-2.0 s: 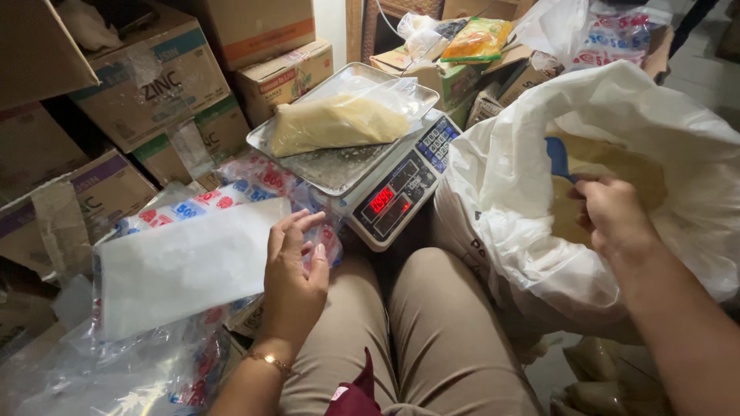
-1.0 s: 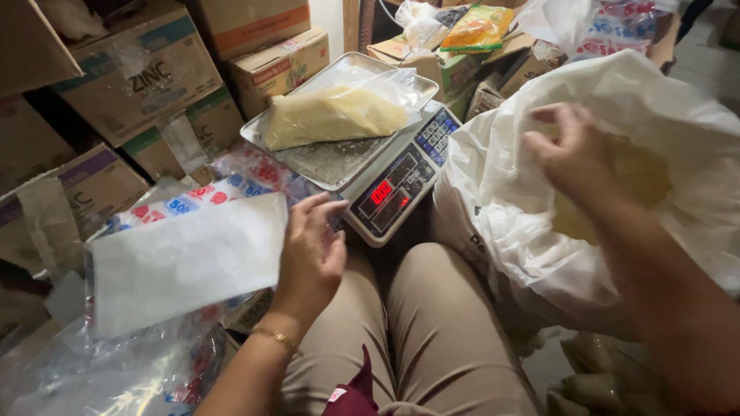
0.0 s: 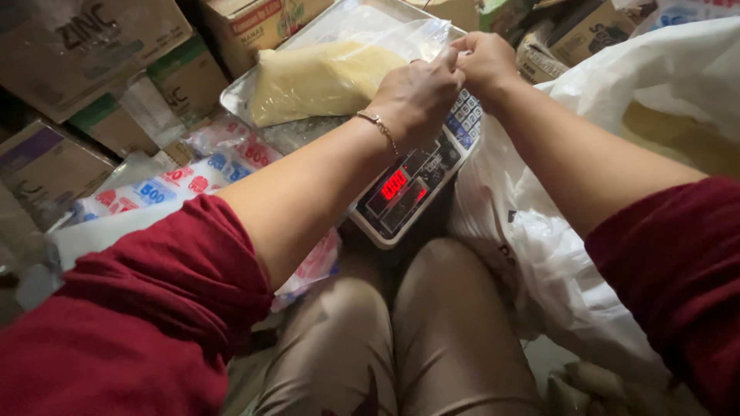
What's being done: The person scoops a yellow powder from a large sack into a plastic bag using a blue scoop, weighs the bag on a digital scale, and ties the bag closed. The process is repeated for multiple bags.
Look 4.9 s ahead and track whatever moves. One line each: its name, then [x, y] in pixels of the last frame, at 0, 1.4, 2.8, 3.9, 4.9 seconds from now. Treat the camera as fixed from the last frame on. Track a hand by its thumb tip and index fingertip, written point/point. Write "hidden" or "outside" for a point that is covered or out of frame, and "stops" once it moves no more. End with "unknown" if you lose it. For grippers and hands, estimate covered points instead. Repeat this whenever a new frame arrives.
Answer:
clear plastic bag of yellow powder: [332, 79] [420, 104] outside outside outside
left hand: [437, 97]/[444, 87] outside outside [692, 372]/[676, 244] outside
right hand: [447, 60]/[451, 53] outside outside outside [716, 323]/[683, 299]

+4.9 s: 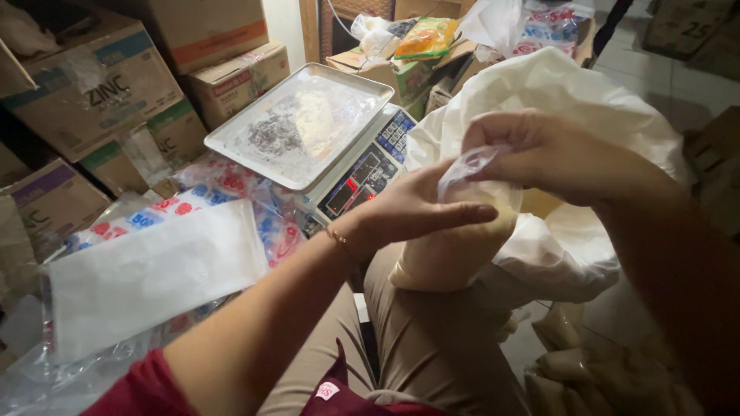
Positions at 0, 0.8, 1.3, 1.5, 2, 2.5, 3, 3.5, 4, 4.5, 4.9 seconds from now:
clear plastic bag of yellow powder: [451, 245] [448, 252] [443, 256] [443, 260] [456, 250] [394, 219] [393, 219] [440, 264] [433, 274] [437, 271] [446, 271]
left hand: [488, 214]/[497, 163] [497, 212]/[475, 227] [467, 169]/[468, 195] [484, 168]/[475, 183] [493, 210]/[494, 200] [459, 212]/[459, 205] [492, 199]/[494, 203] [489, 149]/[480, 155] [475, 244]/[481, 222] [496, 220]/[480, 239] [477, 216]/[492, 226]
right hand: [468, 172]/[463, 173] [503, 161]/[498, 158] [489, 200]/[463, 182] [466, 229]/[449, 192] [441, 213]/[441, 184] [421, 208]/[406, 204] [404, 192]/[399, 186] [460, 194]/[457, 162] [437, 192]/[433, 197] [487, 163]/[477, 166] [519, 164]/[510, 169]

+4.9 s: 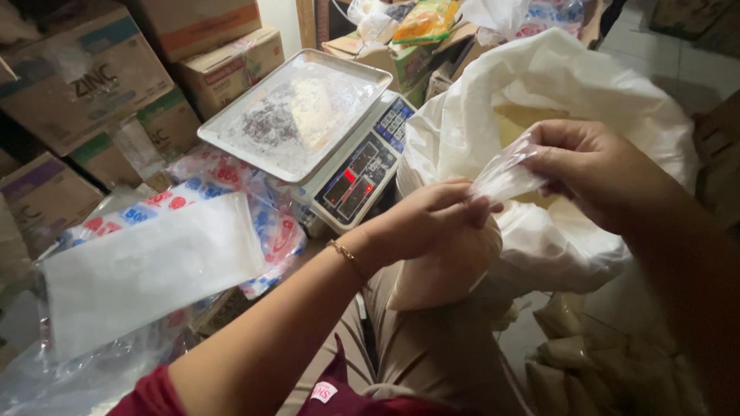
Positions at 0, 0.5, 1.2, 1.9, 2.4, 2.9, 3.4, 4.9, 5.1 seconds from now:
clear plastic bag of yellow powder: [449, 263] [447, 269] [448, 268] [427, 270] [472, 249] [536, 219] [439, 228] [446, 258] [454, 263]
left hand: [482, 207]/[496, 218] [485, 216]/[481, 224] [473, 199]/[478, 201] [440, 234]/[435, 232] [492, 72]/[483, 71] [492, 65]/[494, 72] [439, 163]/[440, 167] [446, 182]/[447, 183] [446, 181]/[440, 183]
right hand: [526, 153]/[515, 159] [485, 187]/[487, 182] [486, 209]/[458, 176] [498, 223]/[502, 232] [502, 152]/[497, 157] [488, 122]/[471, 111] [468, 183]/[465, 171] [467, 175]/[464, 180] [461, 174]/[456, 173]

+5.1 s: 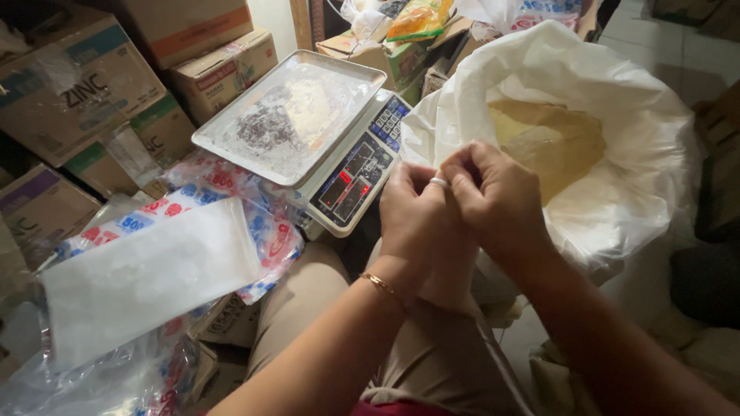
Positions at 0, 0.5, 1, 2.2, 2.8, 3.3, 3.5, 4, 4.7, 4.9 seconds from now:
clear plastic bag of yellow powder: [451, 261] [447, 259] [446, 258] [440, 254] [444, 251] [440, 256] [438, 259] [441, 255] [445, 251] [438, 253]
left hand: [441, 177]/[435, 179] [442, 174]/[440, 174] [448, 176]/[448, 173] [444, 189]/[448, 175] [441, 177]/[431, 164] [438, 179]/[430, 164] [434, 176]/[444, 183] [449, 199]/[449, 193] [450, 203]/[451, 194] [455, 206]/[448, 192]
right hand: [454, 169]/[450, 168] [446, 191]/[452, 166] [455, 189]/[459, 168] [459, 184]/[459, 183] [452, 190]/[457, 190] [442, 187]/[458, 181] [440, 189]/[458, 185] [461, 182]/[470, 183] [459, 180]/[453, 199] [463, 180]/[465, 202]

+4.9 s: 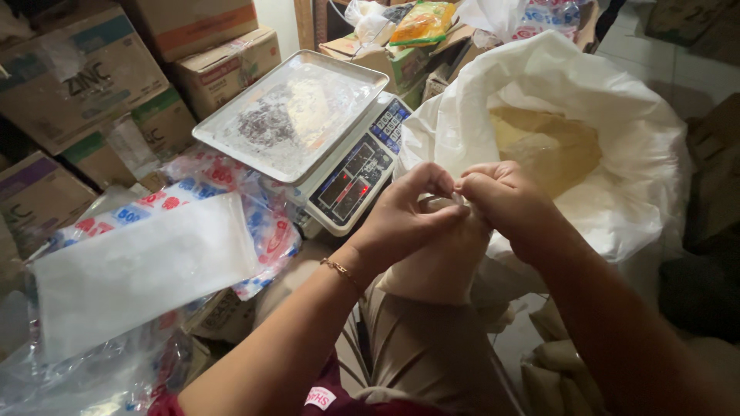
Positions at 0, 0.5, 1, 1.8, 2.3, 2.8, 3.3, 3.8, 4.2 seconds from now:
clear plastic bag of yellow powder: [439, 257] [447, 256] [450, 256] [454, 256] [452, 261] [449, 252] [453, 257] [455, 259] [450, 253]
left hand: [458, 210]/[451, 197] [467, 206]/[455, 189] [471, 200]/[461, 194] [476, 202]/[463, 186] [469, 201]/[456, 189] [459, 199]/[458, 189] [475, 197]/[458, 182] [473, 194]/[460, 185] [466, 195]/[466, 200]
right hand: [466, 185]/[467, 207] [475, 182]/[478, 204] [483, 182]/[484, 203] [480, 177]/[475, 189] [478, 175]/[475, 188] [466, 178]/[460, 194] [480, 176]/[471, 192] [486, 175]/[478, 192] [474, 172]/[473, 192]

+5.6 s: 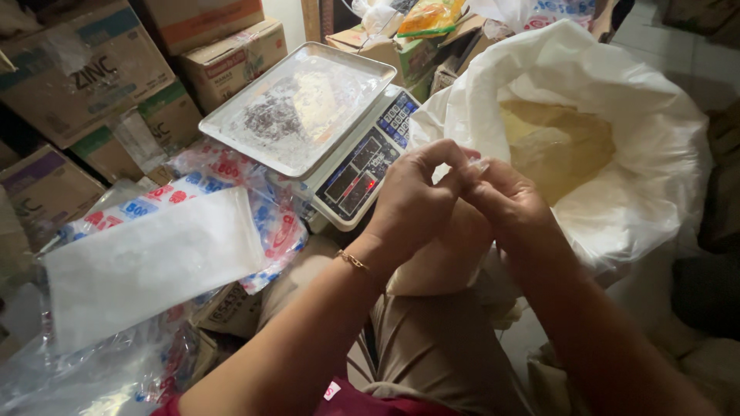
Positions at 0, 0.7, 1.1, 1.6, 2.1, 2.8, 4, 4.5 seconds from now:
clear plastic bag of yellow powder: [447, 248] [447, 259] [445, 256] [440, 252] [438, 232] [440, 236] [654, 295] [681, 395]
left hand: [471, 172]/[469, 180] [460, 167]/[464, 177] [458, 164]/[460, 173] [445, 155]/[451, 156] [454, 274]/[428, 208] [440, 274]/[426, 233] [635, 263]/[645, 227] [693, 370]/outside
right hand: [474, 181]/[452, 170] [456, 184]/[431, 176] [451, 173]/[436, 177] [447, 185]/[433, 180] [493, 199]/[457, 190] [456, 240]/[451, 216] [673, 290]/[627, 271] [714, 404]/[688, 391]

